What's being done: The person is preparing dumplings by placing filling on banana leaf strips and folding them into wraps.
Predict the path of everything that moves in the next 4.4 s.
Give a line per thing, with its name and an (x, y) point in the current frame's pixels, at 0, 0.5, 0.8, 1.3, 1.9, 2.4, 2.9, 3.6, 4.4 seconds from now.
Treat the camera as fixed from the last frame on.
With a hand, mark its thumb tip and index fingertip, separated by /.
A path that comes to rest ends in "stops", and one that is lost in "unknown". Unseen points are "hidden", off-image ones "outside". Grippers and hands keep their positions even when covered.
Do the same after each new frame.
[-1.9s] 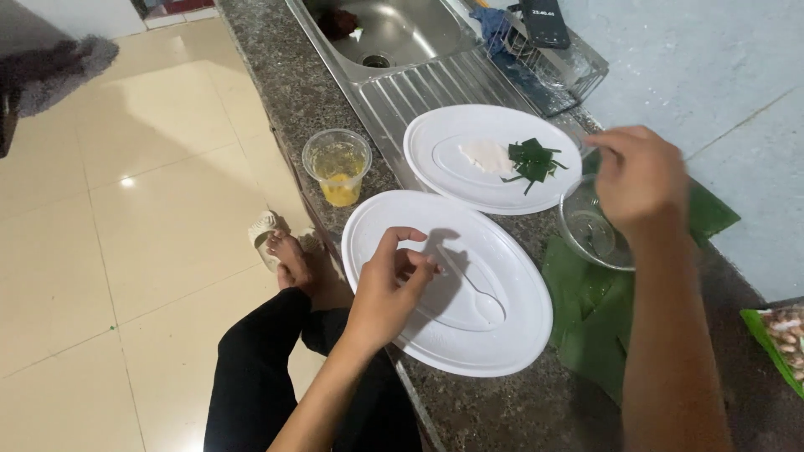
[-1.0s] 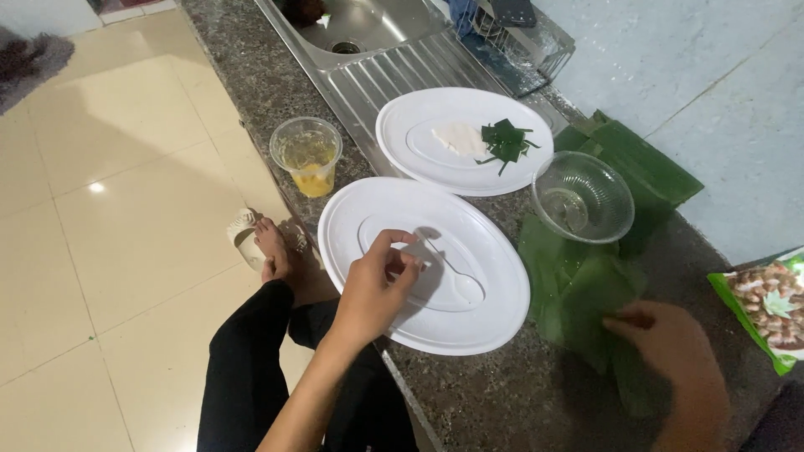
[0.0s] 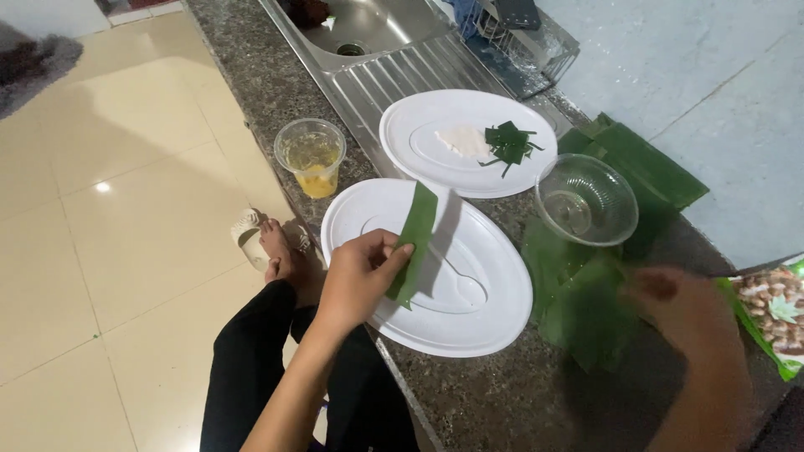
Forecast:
white plastic spoon: (455, 274) (455, 274) (455, 274) (455, 274) (455, 274) (455, 274) (439, 259) (592, 198) (457, 242)
small banana leaf rectangle: hidden hidden hidden hidden (597, 303) (514, 293) (404, 256) (420, 264) (418, 261)
long narrow banana leaf strip: (413, 245) (416, 250) (418, 249) (416, 249) (518, 284) hidden hidden hidden hidden
wide banana leaf piece: hidden hidden (663, 341) (642, 325) (654, 344) stops
left hand: (408, 252)/(408, 262) (408, 257)/(411, 266) (410, 259)/(412, 266) (410, 258)/(411, 267) (512, 284)/(502, 291) (515, 268)/(506, 250) (381, 249)/(382, 244) (398, 266)/(394, 258) (414, 284)/(402, 250)
right hand: (629, 294)/(647, 277) (647, 323)/(664, 318) (657, 310)/(687, 296) (666, 312)/(682, 289) (604, 306)/(609, 294) (514, 289)/(520, 273) (444, 273)/(448, 258) (596, 204)/(596, 200) (461, 245)/(459, 239)

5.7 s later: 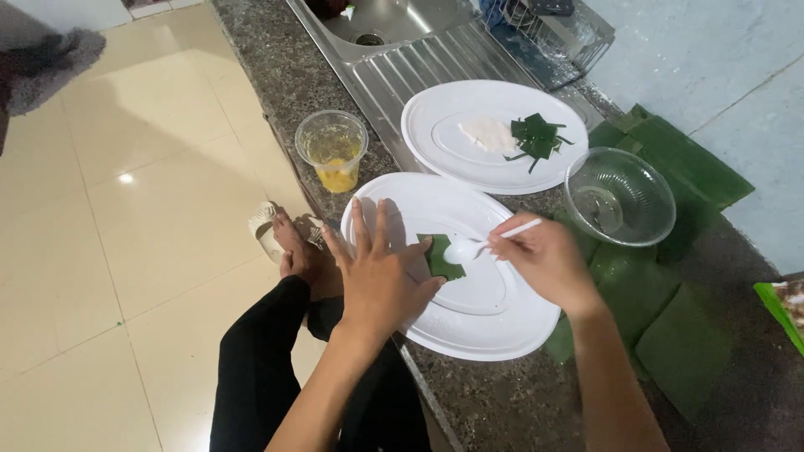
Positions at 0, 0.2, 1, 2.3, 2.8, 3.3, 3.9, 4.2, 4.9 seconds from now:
white plastic spoon: (487, 241) (475, 249) (493, 242) (479, 243) (479, 243) (479, 242) (467, 254) (471, 252) (473, 246)
right hand: (489, 246)/(490, 237) (482, 253)/(482, 244) (499, 246)/(497, 237) (485, 248)/(480, 242) (488, 250)/(480, 243) (487, 247)/(480, 242) (483, 254)/(473, 249) (480, 252)/(474, 246) (485, 245)/(481, 240)

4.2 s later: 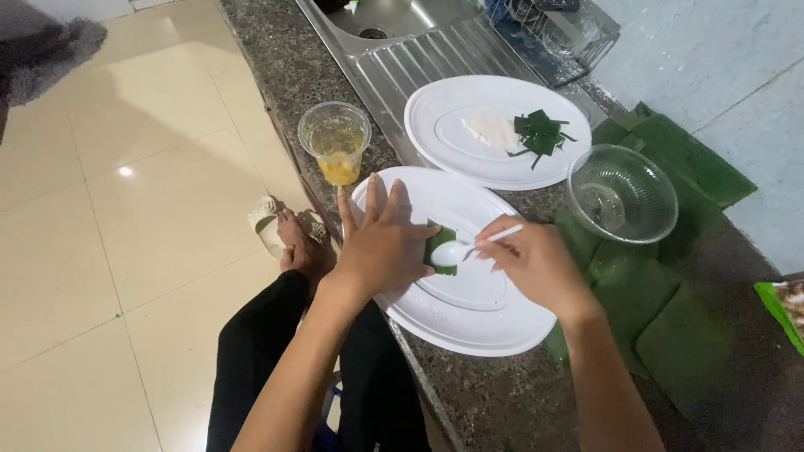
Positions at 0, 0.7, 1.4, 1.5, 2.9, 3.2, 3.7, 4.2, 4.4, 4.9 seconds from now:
white plastic spoon: (475, 245) (477, 238) (479, 245) (476, 246) (547, 209) (563, 190) (490, 98) (484, 103) (482, 103) (476, 114)
left hand: (429, 271)/(432, 232) (429, 274)/(433, 230) (427, 275)/(432, 230) (427, 277)/(432, 232) (431, 269)/(434, 228) (443, 244)/(445, 208) (450, 133)/(451, 120) (458, 133)/(452, 123) (459, 131)/(450, 122) (461, 127)/(452, 117)
right hand: (482, 246)/(476, 240) (487, 239)/(484, 235) (486, 251)/(479, 246) (488, 250)/(482, 244) (531, 209)/(532, 208) (555, 188)/(548, 184) (497, 101)/(488, 97) (488, 100)/(478, 102) (487, 102)/(478, 103) (489, 112)/(479, 116)

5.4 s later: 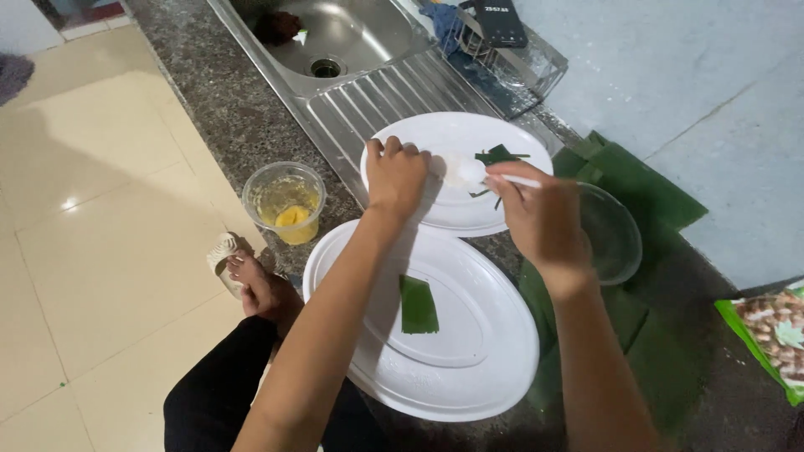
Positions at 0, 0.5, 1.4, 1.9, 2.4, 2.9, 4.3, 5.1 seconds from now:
white plastic spoon: (495, 177) (502, 245) (433, 314) (436, 326) (433, 323) (443, 331) (431, 320) (443, 335)
left hand: (416, 170)/(420, 165) (425, 158)/(433, 149) (433, 335)/(419, 286) (452, 355)/(433, 291) (450, 353)/(433, 285) (435, 339)/(430, 311) (441, 344)/(419, 292) (442, 346)/(425, 290)
right hand: (494, 178)/(485, 172) (496, 254)/(496, 240) (428, 341)/(423, 337) (437, 338)/(434, 337) (436, 336)/(427, 337) (443, 334)/(437, 331) (437, 333)/(429, 332) (434, 336)/(431, 332)

